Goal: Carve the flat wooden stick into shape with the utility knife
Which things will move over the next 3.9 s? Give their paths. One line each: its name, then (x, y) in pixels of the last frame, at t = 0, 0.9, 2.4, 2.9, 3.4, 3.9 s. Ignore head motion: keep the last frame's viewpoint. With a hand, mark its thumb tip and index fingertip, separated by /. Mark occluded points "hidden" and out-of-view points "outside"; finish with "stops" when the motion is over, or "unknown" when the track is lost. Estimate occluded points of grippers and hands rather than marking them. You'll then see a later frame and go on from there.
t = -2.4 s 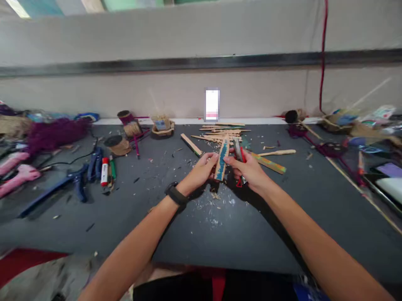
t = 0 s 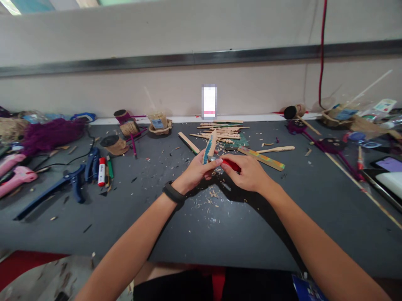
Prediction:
left hand: (224, 160)/(217, 155) (224, 156)/(215, 162) (223, 157)/(216, 165) stops

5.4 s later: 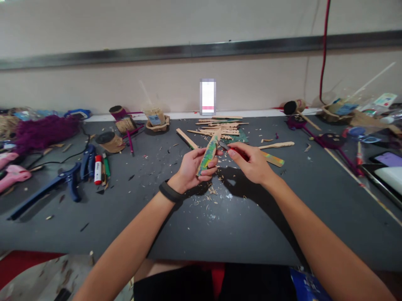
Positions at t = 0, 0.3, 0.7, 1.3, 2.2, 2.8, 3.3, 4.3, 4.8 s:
red utility knife: (230, 150) (233, 155) (234, 157) (233, 160) (231, 160) (230, 159) (227, 160) (234, 154) (229, 159)
left hand: (209, 149)/(221, 154) (210, 152)/(212, 157) (218, 153)/(216, 153) (229, 158)/(221, 156) (224, 154)/(217, 160) (223, 151)/(214, 159) (220, 149)/(214, 157) (207, 149)/(216, 154) (211, 150)/(215, 154)
right hand: (227, 152)/(224, 149) (224, 156)/(222, 154) (226, 158)/(221, 156) (224, 161)/(219, 161) (220, 160)/(222, 161) (221, 159)/(224, 159) (218, 159)/(221, 160) (223, 151)/(226, 153) (220, 159)/(221, 159)

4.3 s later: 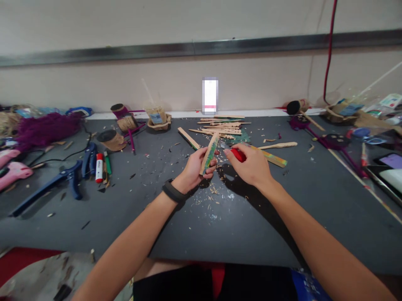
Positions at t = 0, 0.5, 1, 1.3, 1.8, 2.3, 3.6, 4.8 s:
flat wooden stick with blue and green paint: (209, 154) (211, 151) (211, 147) (213, 147) (212, 151) (209, 153) (218, 158) (212, 153)
red utility knife: (237, 154) (231, 158) (233, 159) (233, 159) (232, 160) (228, 161) (236, 153) (232, 159)
left hand: (209, 149)/(218, 154) (213, 150)/(217, 153) (227, 155)/(219, 150) (226, 154)/(219, 157) (226, 154)/(218, 163) (220, 151)/(215, 165) (216, 151)/(222, 165) (213, 157)/(213, 158)
right hand: (225, 151)/(228, 152) (222, 159)/(223, 159) (223, 159)/(223, 162) (224, 161)/(222, 162) (224, 161)/(220, 158) (221, 160)/(218, 155) (222, 153)/(228, 160) (223, 158)/(223, 163)

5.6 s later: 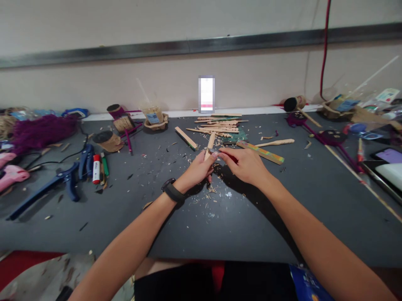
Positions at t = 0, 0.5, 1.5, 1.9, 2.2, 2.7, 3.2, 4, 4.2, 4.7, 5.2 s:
left hand: (222, 152)/(216, 159) (221, 152)/(218, 156) (205, 147)/(210, 155) (213, 151)/(210, 158) (220, 148)/(213, 160) (217, 147)/(213, 160) (221, 148)/(212, 157) (224, 153)/(213, 165) (222, 151)/(214, 163) (218, 149)/(212, 164) (213, 148)/(210, 155)

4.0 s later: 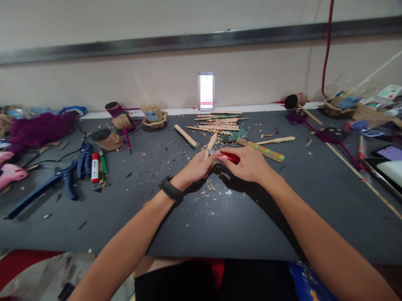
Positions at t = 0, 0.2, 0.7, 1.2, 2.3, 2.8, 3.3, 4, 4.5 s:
flat wooden stick with blue and green paint: (210, 148) (209, 150) (207, 149) (206, 151) (207, 149) (204, 153) (209, 155) (218, 160) (222, 156)
red utility knife: (229, 156) (228, 157) (226, 156) (230, 151) (227, 155) (234, 148) (235, 148) (235, 145) (243, 140)
left hand: (224, 151)/(212, 163) (222, 149)/(214, 162) (218, 147)/(212, 162) (213, 146)/(210, 153) (219, 146)/(212, 159) (204, 140)/(211, 154) (209, 143)/(220, 152) (216, 151)/(226, 166) (219, 150)/(230, 160)
right hand: (221, 158)/(218, 154) (220, 158)/(217, 155) (218, 156)/(217, 153) (221, 152)/(222, 148) (219, 154)/(220, 152) (223, 146)/(226, 147) (222, 145)/(226, 149) (220, 143)/(225, 153) (228, 137)/(234, 152)

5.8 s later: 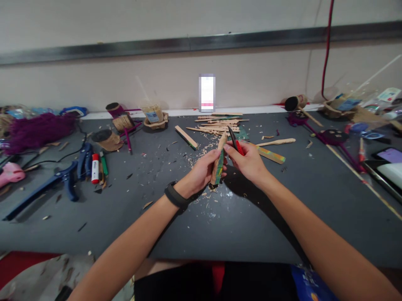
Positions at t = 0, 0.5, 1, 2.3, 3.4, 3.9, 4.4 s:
flat wooden stick with blue and green paint: (219, 160) (220, 165) (209, 155) (208, 146) (217, 143) stops
red utility knife: (237, 145) (237, 145) (232, 149) (237, 147) (247, 136) stops
left hand: (222, 151)/(223, 155) (228, 154)/(225, 157) (214, 143)/(216, 152) (207, 142)/(204, 141) (216, 145)/(213, 146) stops
right hand: (222, 145)/(222, 150) (221, 144)/(226, 153) (224, 145)/(222, 150) (220, 151)/(225, 150) (237, 132)/(240, 145) stops

